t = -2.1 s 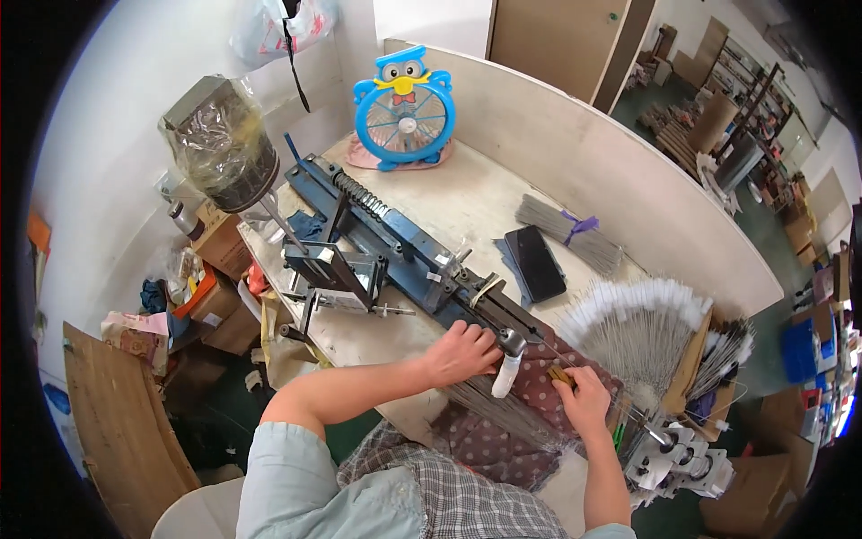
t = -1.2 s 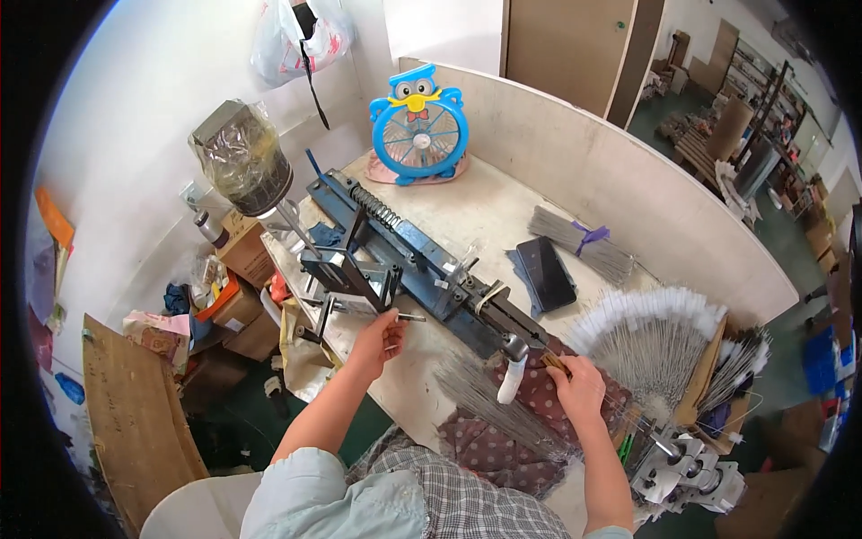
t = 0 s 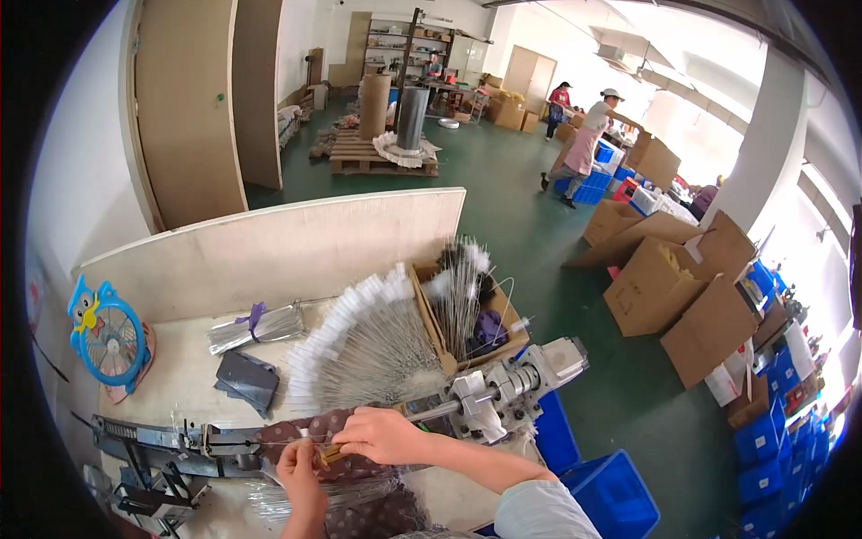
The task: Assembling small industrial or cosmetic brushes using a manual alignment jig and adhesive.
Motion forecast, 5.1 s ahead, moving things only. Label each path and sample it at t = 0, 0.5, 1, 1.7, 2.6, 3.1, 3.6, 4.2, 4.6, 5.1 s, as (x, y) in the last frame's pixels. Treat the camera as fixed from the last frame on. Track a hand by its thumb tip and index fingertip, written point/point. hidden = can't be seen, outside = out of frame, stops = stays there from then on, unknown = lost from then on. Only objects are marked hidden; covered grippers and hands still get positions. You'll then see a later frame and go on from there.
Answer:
small brass alignment tool: (331, 454) (293, 431) (306, 440) (293, 441) (293, 438) (293, 437) (298, 439) (309, 448) stops
white bristle tuft: (304, 434) (274, 440) (273, 443) (265, 444) (269, 446) (270, 445) (270, 443) (291, 438) stops
left hand: (302, 441)/(309, 444) (288, 446)/(300, 446) (273, 446)/(300, 447) (286, 448)/(290, 442) (272, 454)/(285, 448) (275, 449)/(289, 444) (285, 446)/(288, 439) (291, 470)/(291, 455) outside/(182, 535) outside/(209, 527)
right hand: (345, 452)/(337, 441) (294, 434)/(295, 426) (296, 432)/(300, 430) (299, 447)/(287, 436) (302, 448)/(292, 435) (292, 446)/(283, 425) (309, 447)/(302, 428) (365, 482)/(360, 476) (378, 481)/(381, 475) (385, 483)/(386, 476)

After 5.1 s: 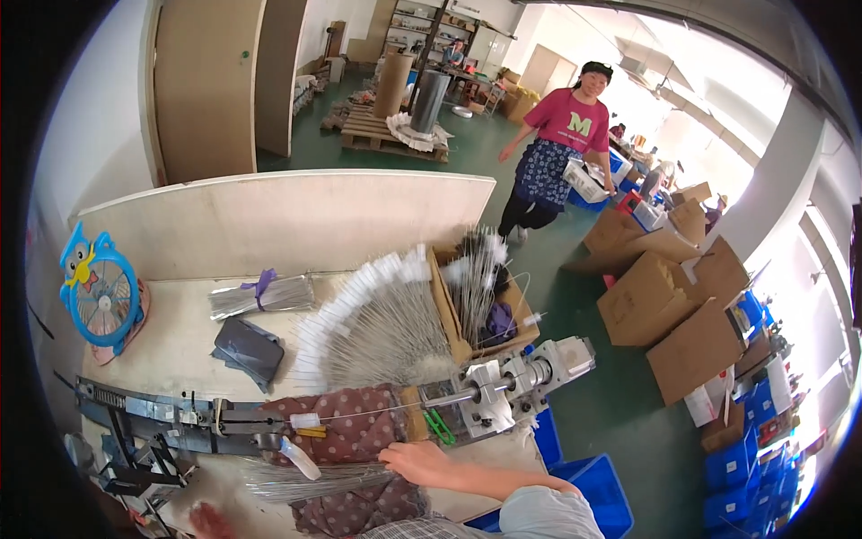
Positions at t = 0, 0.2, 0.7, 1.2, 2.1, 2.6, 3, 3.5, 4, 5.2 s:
white lever handle: (300, 459) (297, 460) (233, 461) (237, 452) (237, 452) (237, 452) (237, 452) (237, 452) (237, 460) (287, 462)
thin wire brush stem: (350, 414) (350, 414) (350, 414) (405, 405) hidden hidden hidden hidden hidden hidden
thin wire brush stem: hidden hidden hidden hidden hidden hidden (368, 407) (335, 433) (370, 413) (353, 407)
left hand: (188, 523)/(193, 506) (271, 471)/(265, 459) (227, 467)/(252, 466) (410, 415)/(410, 392) (380, 372)/(386, 365) (321, 460)/(321, 451) (318, 467)/(318, 460) (270, 469)/(281, 468) (225, 443)/(259, 448) (199, 467)/(203, 460)
right hand: (384, 468)/(385, 461) (384, 466)/(383, 459) (384, 464)/(384, 459) (369, 456)/(366, 448) (360, 449)/(367, 446) (416, 407)/(422, 403) (411, 377)/(410, 372) (389, 407)/(389, 401) (281, 424)/(283, 420) (305, 433)/(296, 419)

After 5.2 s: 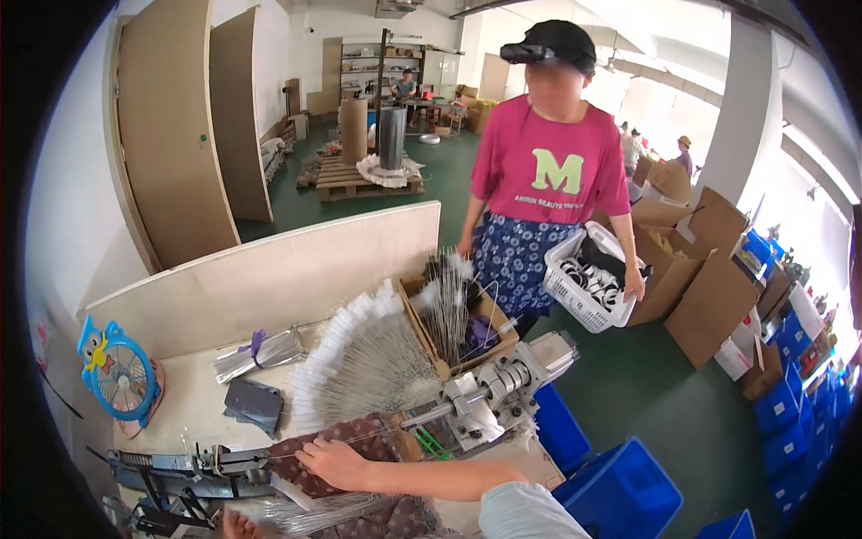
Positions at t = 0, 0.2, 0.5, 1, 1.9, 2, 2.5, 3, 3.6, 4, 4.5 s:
small brass alignment tool: hidden hidden (322, 468) (331, 473) (341, 441) (342, 442) (351, 452) (357, 456) (358, 458) (353, 458) (322, 460)
white bristle tuft: hidden hidden hidden hidden (316, 447) (327, 445) (306, 444) (278, 448) (277, 451) stops
left hand: (227, 510)/(232, 506) (210, 515)/(222, 510) (212, 523)/(222, 529) (209, 522)/(219, 528) (315, 453)/(322, 455) (324, 452)/(331, 453) (304, 451)/(311, 454) (284, 460)/(287, 461) (286, 466)/(282, 458) (282, 464)/(284, 454) (277, 462)/(285, 462)
right hand: (315, 468)/(304, 456) (321, 472)/(308, 451) (330, 478)/(324, 458) (340, 479)/(333, 461) (352, 440)/(346, 432) (353, 441)/(346, 431) (362, 452)/(360, 442) (370, 460)/(365, 446) (370, 462)/(369, 449) (364, 460)/(366, 451) (335, 464)/(331, 452)

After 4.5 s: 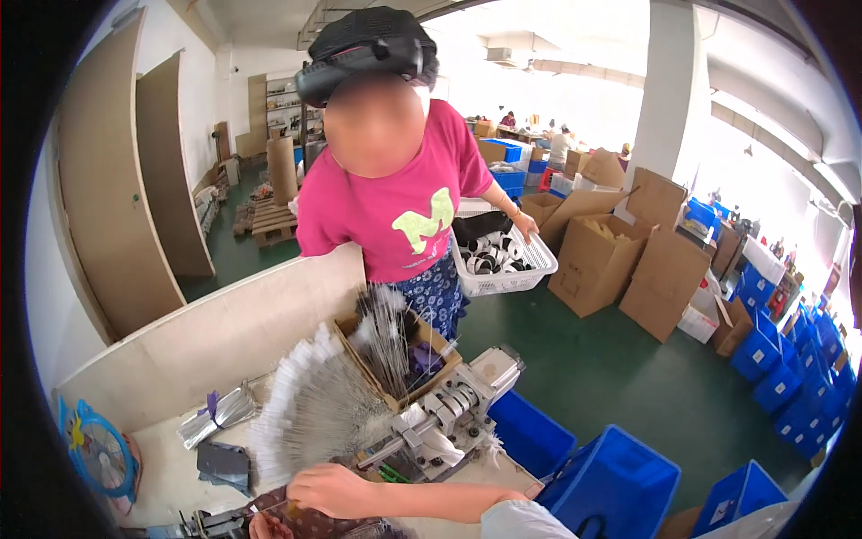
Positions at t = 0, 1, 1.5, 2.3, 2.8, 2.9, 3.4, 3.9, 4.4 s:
small brass alignment tool: (294, 507) (288, 500) (282, 503) (277, 504) (277, 501) (278, 498) (278, 499) (277, 499) (274, 513)
left hand: (255, 515)/(263, 514) (268, 511)/(280, 512) (253, 518)/(270, 507) (271, 512)/(273, 506) (269, 513)/(272, 509) (270, 511)/(272, 505) (270, 511)/(275, 505) (269, 510)/(271, 506) (268, 518)/(266, 513)
right hand: (307, 508)/(300, 498) (272, 495)/(273, 490) (272, 513)/(263, 496) (287, 510)/(271, 497) (280, 508)/(267, 497) (281, 507)/(269, 496) (280, 508)/(266, 495) (281, 508)/(269, 498) (284, 514)/(266, 494)

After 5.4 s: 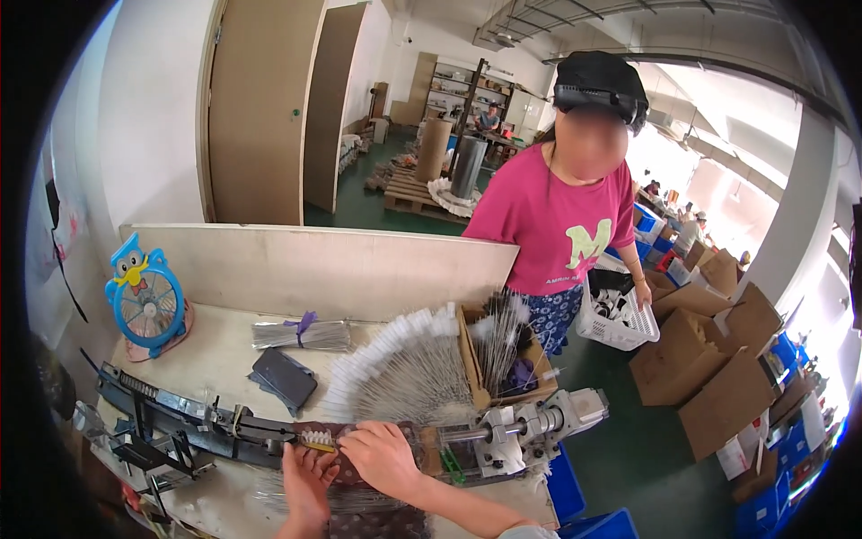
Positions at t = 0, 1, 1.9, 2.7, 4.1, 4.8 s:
white lever handle: hidden (319, 475) (305, 467) (294, 468) (259, 455) (259, 455)
thin wire brush stem: hidden (376, 440) (376, 440) (376, 440) (401, 386) hidden
left hand: (286, 446)/(311, 441) (176, 494)/(184, 488) (324, 462)/(323, 469) (282, 445)/(303, 447) (427, 412)/(431, 407) (387, 425)/(369, 428)
right hand: (347, 451)/(345, 439) (399, 496)/(404, 491) (401, 497)/(400, 498) (406, 497)/(405, 495) (418, 497)/(410, 492) (415, 497)/(404, 492)

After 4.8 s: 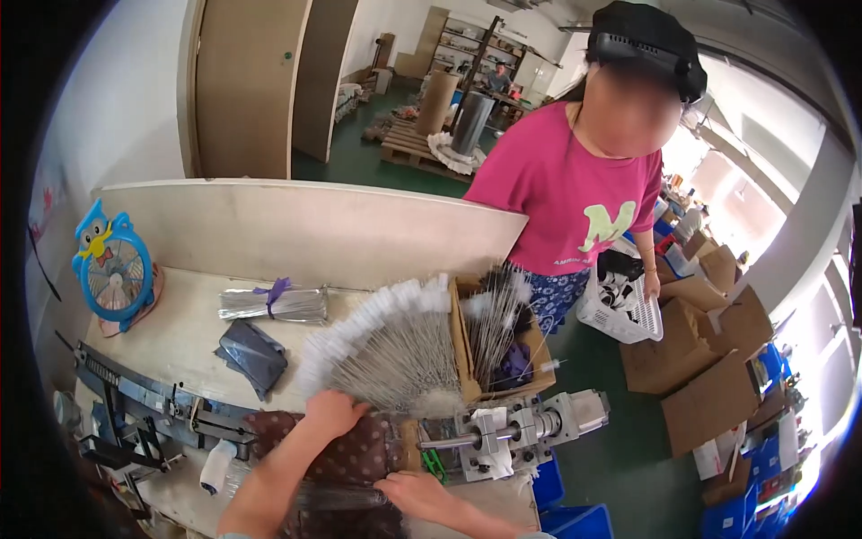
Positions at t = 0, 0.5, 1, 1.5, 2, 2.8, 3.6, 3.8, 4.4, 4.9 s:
white lever handle: (217, 466) (217, 466) (217, 466) (217, 466) (217, 466) (217, 466) (217, 466) (217, 466) (218, 472) (275, 482)
thin wire brush stem: hidden hidden hidden hidden hidden (409, 414) (389, 450) (390, 461) (369, 445) (353, 440)
left hand: (365, 410)/(346, 411) (367, 398)/(358, 392) (365, 397)/(367, 398) (355, 397)/(356, 395) (352, 395)/(353, 395) (366, 492)/(361, 486) (342, 489)/(339, 485) (329, 493)/(327, 491) (236, 465)/(249, 463) (282, 468)/(278, 479)
right hand: (393, 494)/(382, 487) (396, 495)/(388, 487) (397, 492)/(389, 484) (392, 494)/(389, 486) (396, 488)/(396, 480) (471, 445)/(461, 426) (411, 427)/(409, 419) (405, 441)/(405, 436) (274, 437)/(277, 435) (270, 438)/(277, 439)

